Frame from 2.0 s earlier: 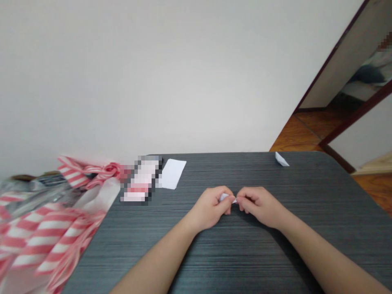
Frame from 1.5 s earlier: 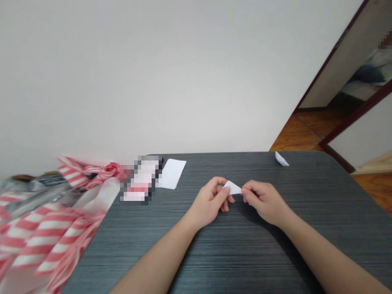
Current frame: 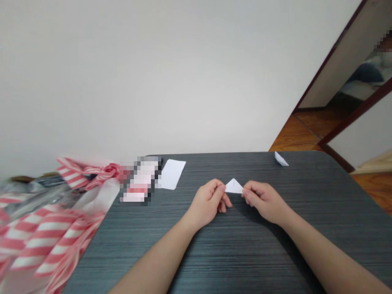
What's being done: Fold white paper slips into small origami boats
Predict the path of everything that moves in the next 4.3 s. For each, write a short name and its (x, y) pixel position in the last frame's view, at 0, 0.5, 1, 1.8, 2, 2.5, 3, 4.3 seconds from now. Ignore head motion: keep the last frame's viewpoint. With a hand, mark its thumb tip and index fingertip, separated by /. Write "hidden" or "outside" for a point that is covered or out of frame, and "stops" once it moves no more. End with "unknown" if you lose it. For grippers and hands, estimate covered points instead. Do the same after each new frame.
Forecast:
small folded white paper: (234, 187) (235, 187) (234, 187) (235, 188) (234, 187) (233, 186) (235, 186) (235, 196)
left hand: (227, 185)/(226, 194) (227, 186)/(226, 197) (228, 187)/(226, 200) (227, 188)/(226, 201) (226, 187)/(226, 200) (225, 185)/(225, 198) (229, 189)/(227, 200) (235, 197)/(234, 191)
right hand: (244, 192)/(246, 201) (243, 191)/(246, 201) (243, 191)/(246, 201) (244, 190)/(247, 201) (244, 190)/(247, 200) (243, 189)/(246, 199) (246, 188)/(249, 198) (240, 193)/(234, 188)

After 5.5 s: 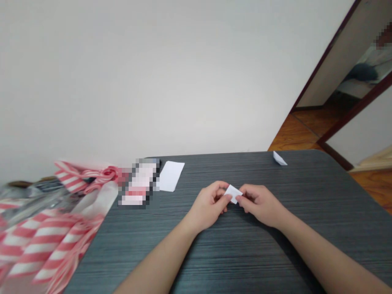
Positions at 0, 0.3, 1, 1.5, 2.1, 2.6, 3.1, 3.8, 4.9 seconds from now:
small folded white paper: (233, 194) (234, 194) (233, 202) (234, 198) (235, 198) (236, 197) (237, 197) (235, 196) (232, 200)
left hand: (232, 196)/(232, 191) (233, 197)/(232, 199) (231, 195)/(230, 203) (233, 196)/(233, 205) (234, 197)/(232, 210) (235, 200)/(233, 215) (233, 199)/(232, 216) (232, 194)/(231, 209) (231, 194)/(231, 205)
right hand: (237, 198)/(239, 204) (236, 199)/(238, 205) (234, 204)/(241, 211) (238, 197)/(243, 209) (239, 194)/(245, 206) (239, 192)/(244, 204) (236, 197)/(243, 206) (236, 201)/(240, 212) (234, 208)/(235, 203)

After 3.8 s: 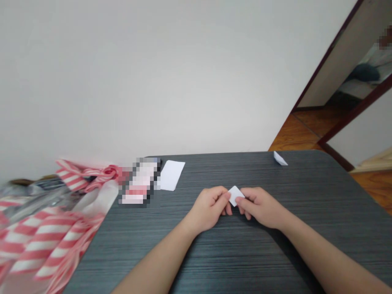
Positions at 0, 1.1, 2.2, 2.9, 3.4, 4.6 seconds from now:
left hand: (232, 194)/(231, 208) (231, 193)/(231, 205) (234, 197)/(236, 203) stops
right hand: (236, 200)/(240, 212) (235, 208)/(235, 202) (238, 196)/(240, 203) (236, 199)/(236, 202) (236, 198)/(241, 206) (238, 197)/(243, 205)

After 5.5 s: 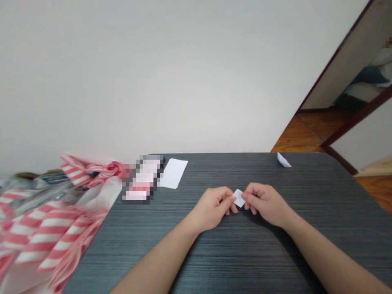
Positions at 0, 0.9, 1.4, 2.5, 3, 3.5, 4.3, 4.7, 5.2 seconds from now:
left hand: (237, 198)/(236, 207) (234, 197)/(232, 209) (235, 199)/(233, 211) (235, 195)/(232, 210) (233, 192)/(231, 205) (233, 193)/(231, 204) (233, 192)/(230, 194) (237, 201)/(234, 204) (238, 202)/(235, 207)
right hand: (242, 195)/(247, 205) (240, 196)/(246, 208) (237, 199)/(243, 210) (241, 197)/(247, 209) (242, 194)/(248, 205) (242, 194)/(248, 207) (239, 201)/(239, 203) stops

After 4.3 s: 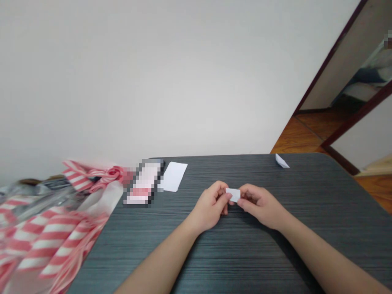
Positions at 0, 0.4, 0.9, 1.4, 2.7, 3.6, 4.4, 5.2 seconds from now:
left hand: (231, 194)/(229, 195) (235, 202)/(233, 205) (237, 203)/(233, 208) (235, 196)/(229, 200) (234, 196)/(232, 206) (233, 198)/(233, 211) stops
right hand: (238, 202)/(238, 204) (240, 198)/(240, 202) (238, 199)/(239, 202) (240, 196)/(239, 201) (236, 207)/(235, 207) (237, 199)/(238, 203) (237, 199)/(242, 210) (238, 198)/(243, 208)

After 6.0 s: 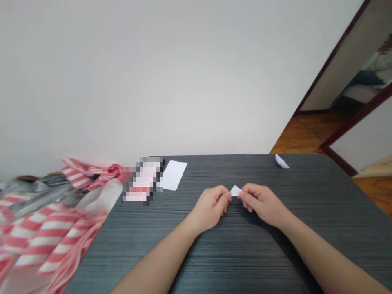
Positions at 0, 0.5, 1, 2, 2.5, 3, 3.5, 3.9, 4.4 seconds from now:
left hand: (231, 194)/(230, 205) (233, 195)/(229, 207) (232, 195)/(229, 207) (236, 201)/(238, 196) (236, 203)/(238, 209) (234, 204)/(239, 205) (235, 203)/(237, 209) (234, 199)/(239, 200) (232, 196)/(235, 191)
right hand: (240, 194)/(245, 205) (240, 196)/(245, 206) (239, 196)/(245, 207) (239, 194)/(245, 205) (237, 199)/(239, 202) (237, 199)/(238, 201) (236, 199)/(238, 200) (238, 197)/(236, 196) (239, 196)/(231, 196)

